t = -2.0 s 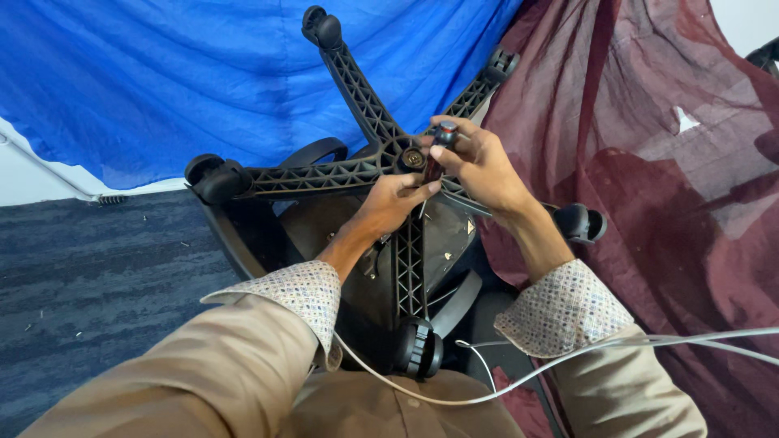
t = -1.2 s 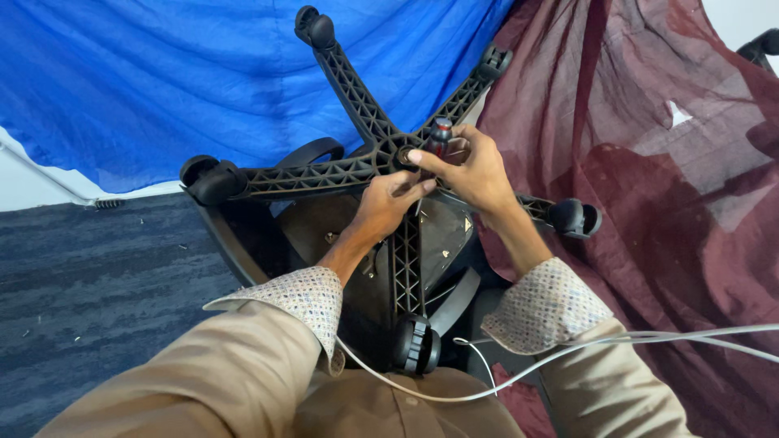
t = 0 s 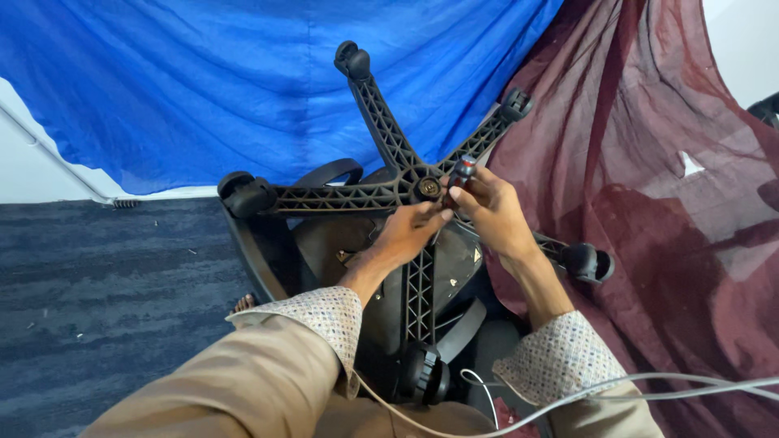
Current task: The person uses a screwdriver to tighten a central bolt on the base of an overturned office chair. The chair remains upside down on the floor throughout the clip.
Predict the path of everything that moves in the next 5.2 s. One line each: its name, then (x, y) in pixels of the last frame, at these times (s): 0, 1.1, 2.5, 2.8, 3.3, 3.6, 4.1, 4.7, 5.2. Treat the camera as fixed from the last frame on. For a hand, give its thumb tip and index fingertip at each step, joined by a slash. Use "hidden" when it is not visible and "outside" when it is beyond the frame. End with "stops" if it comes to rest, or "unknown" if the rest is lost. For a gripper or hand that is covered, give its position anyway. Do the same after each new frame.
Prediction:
left hand: (448, 219)/(446, 212) (442, 215)/(442, 206) (453, 220)/(444, 204) (449, 219)/(443, 207) (446, 215)/(446, 192) (455, 223)/(449, 201) (451, 223)/(442, 199) (449, 213)/(445, 193) (451, 214)/(445, 191)
right hand: (452, 189)/(450, 169) (452, 202)/(452, 182) (444, 187)/(461, 175) (454, 184)/(452, 155) (457, 185)/(456, 152) (446, 187)/(464, 166) (441, 189)/(453, 178) (448, 181)/(457, 157) (450, 178)/(453, 151)

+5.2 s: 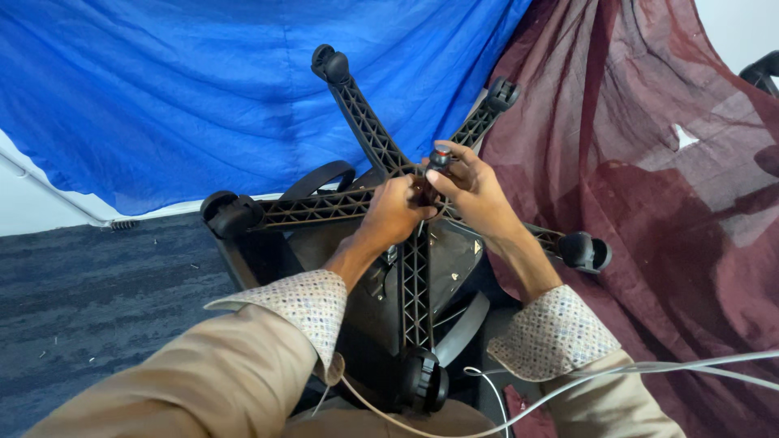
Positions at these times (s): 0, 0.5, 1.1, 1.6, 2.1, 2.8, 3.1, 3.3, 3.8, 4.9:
red and black screwdriver: (432, 185) (432, 182) (430, 183) (426, 180) (431, 184) (432, 192) (423, 185) (433, 179) (437, 166) (431, 188)
left hand: (439, 210)/(432, 187) (436, 203)/(429, 184) (436, 206)/(427, 174) (429, 209)/(425, 177) (435, 208)/(433, 183) (436, 224)/(426, 198) (426, 207)/(424, 188) (412, 213)/(408, 189) (428, 219)/(411, 195) (446, 210)/(428, 185)
right hand: (432, 174)/(435, 147) (431, 172)/(439, 146) (434, 173)/(440, 142) (426, 178)/(431, 144) (427, 173)/(434, 141) (420, 187)/(432, 165) (420, 188)/(417, 157) (428, 174)/(432, 151) (427, 165)/(444, 139) (419, 179)/(423, 150)

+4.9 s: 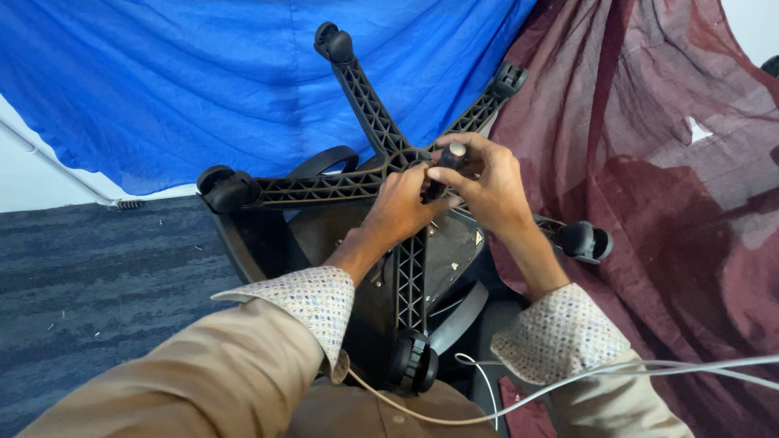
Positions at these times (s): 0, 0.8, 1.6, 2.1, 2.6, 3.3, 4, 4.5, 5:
red and black screwdriver: (441, 179) (438, 176) (440, 176) (441, 178) (443, 185) (436, 176) (446, 186) (457, 189) (452, 192)
left hand: (455, 202)/(437, 176) (445, 195)/(433, 166) (445, 199)/(428, 178) (447, 201)/(432, 171) (442, 195)/(432, 171) (442, 199)/(434, 175) (448, 205)/(445, 177) (454, 209)/(449, 188) (453, 210)/(451, 188)
right hand: (429, 169)/(434, 139) (426, 168)/(438, 136) (428, 173)/(452, 158) (431, 179)/(454, 159) (426, 182)/(454, 171) (435, 177)/(449, 149) (440, 184)/(450, 161) (450, 181)/(460, 157) (444, 184)/(454, 158)

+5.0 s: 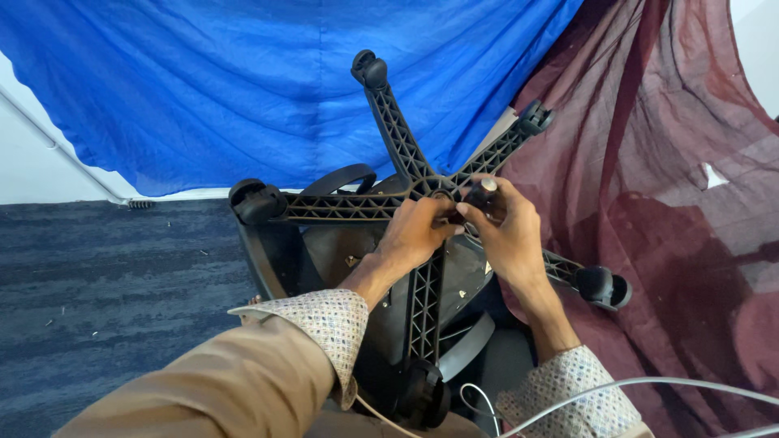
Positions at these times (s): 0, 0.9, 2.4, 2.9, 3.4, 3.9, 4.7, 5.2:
red and black screwdriver: (466, 211) (453, 201) (453, 197) (449, 196) (489, 169) (504, 181) (489, 172) (463, 177)
left hand: (466, 228)/(464, 207) (462, 223)/(451, 199) (456, 219)/(444, 202) (459, 217)/(444, 193) (430, 223)/(430, 212) (438, 255)/(437, 242) (434, 215)/(433, 204) (449, 194)/(443, 169)
right hand: (461, 202)/(471, 178) (448, 192)/(462, 170) (447, 197)/(468, 183) (449, 196)/(465, 183) (487, 163)/(495, 145) (504, 173)/(518, 157) (487, 163)/(503, 145) (455, 167)/(481, 142)

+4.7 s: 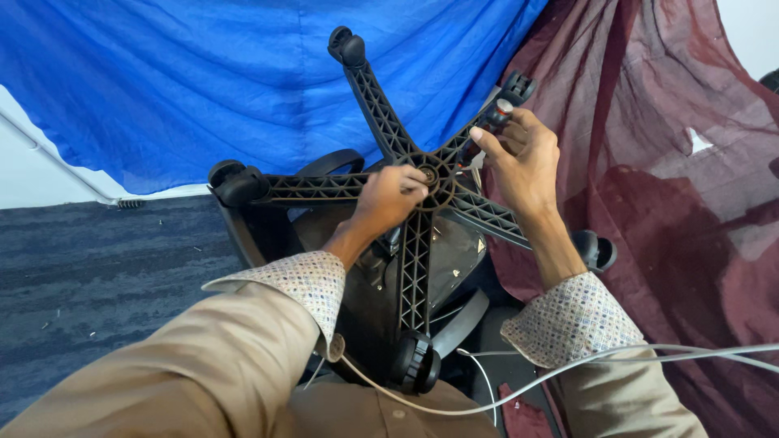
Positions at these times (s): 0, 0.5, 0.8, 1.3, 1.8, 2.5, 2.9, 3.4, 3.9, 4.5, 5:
red and black screwdriver: (477, 140) (452, 148) (430, 147) (432, 148) (438, 150) (452, 154) (450, 173) (414, 161) (419, 161) (431, 162) (435, 163)
left hand: (425, 190)/(424, 181) (439, 167)/(432, 143) (447, 155)/(431, 143) (439, 164)/(425, 149) (444, 165)/(425, 139) (440, 170)/(426, 154) (459, 197)/(440, 179) (433, 176)/(423, 160) (437, 176)/(430, 173) (441, 178)/(433, 164) (444, 177)/(432, 170)
right hand: (474, 130)/(489, 113) (444, 137)/(468, 112) (430, 129)/(440, 108) (422, 139)/(434, 105) (431, 138)/(446, 104) (446, 154)/(463, 139) (431, 154)/(473, 165) (410, 162)/(418, 130) (411, 153)/(425, 127) (425, 155)/(446, 137) (426, 155)/(449, 141)

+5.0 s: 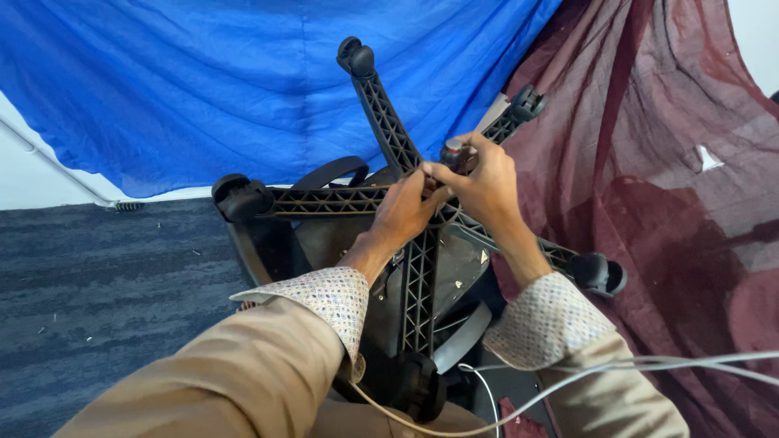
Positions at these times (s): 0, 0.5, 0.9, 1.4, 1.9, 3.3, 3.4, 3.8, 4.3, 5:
left hand: (450, 190)/(437, 181) (451, 192)/(439, 185) (453, 191)/(437, 181) (447, 178)/(440, 170) (451, 177)/(447, 170) (452, 175)/(439, 170) (448, 178)/(438, 177) (447, 175)/(442, 170) (442, 175)/(442, 175) (451, 185)/(434, 179)
right hand: (431, 168)/(455, 154) (428, 173)/(452, 158) (432, 171)/(448, 149) (438, 160)/(445, 139) (438, 152)/(447, 125) (426, 148)/(441, 120) (427, 158)/(433, 123) (428, 153)/(439, 121) (434, 160)/(438, 126) (428, 167)/(454, 148)

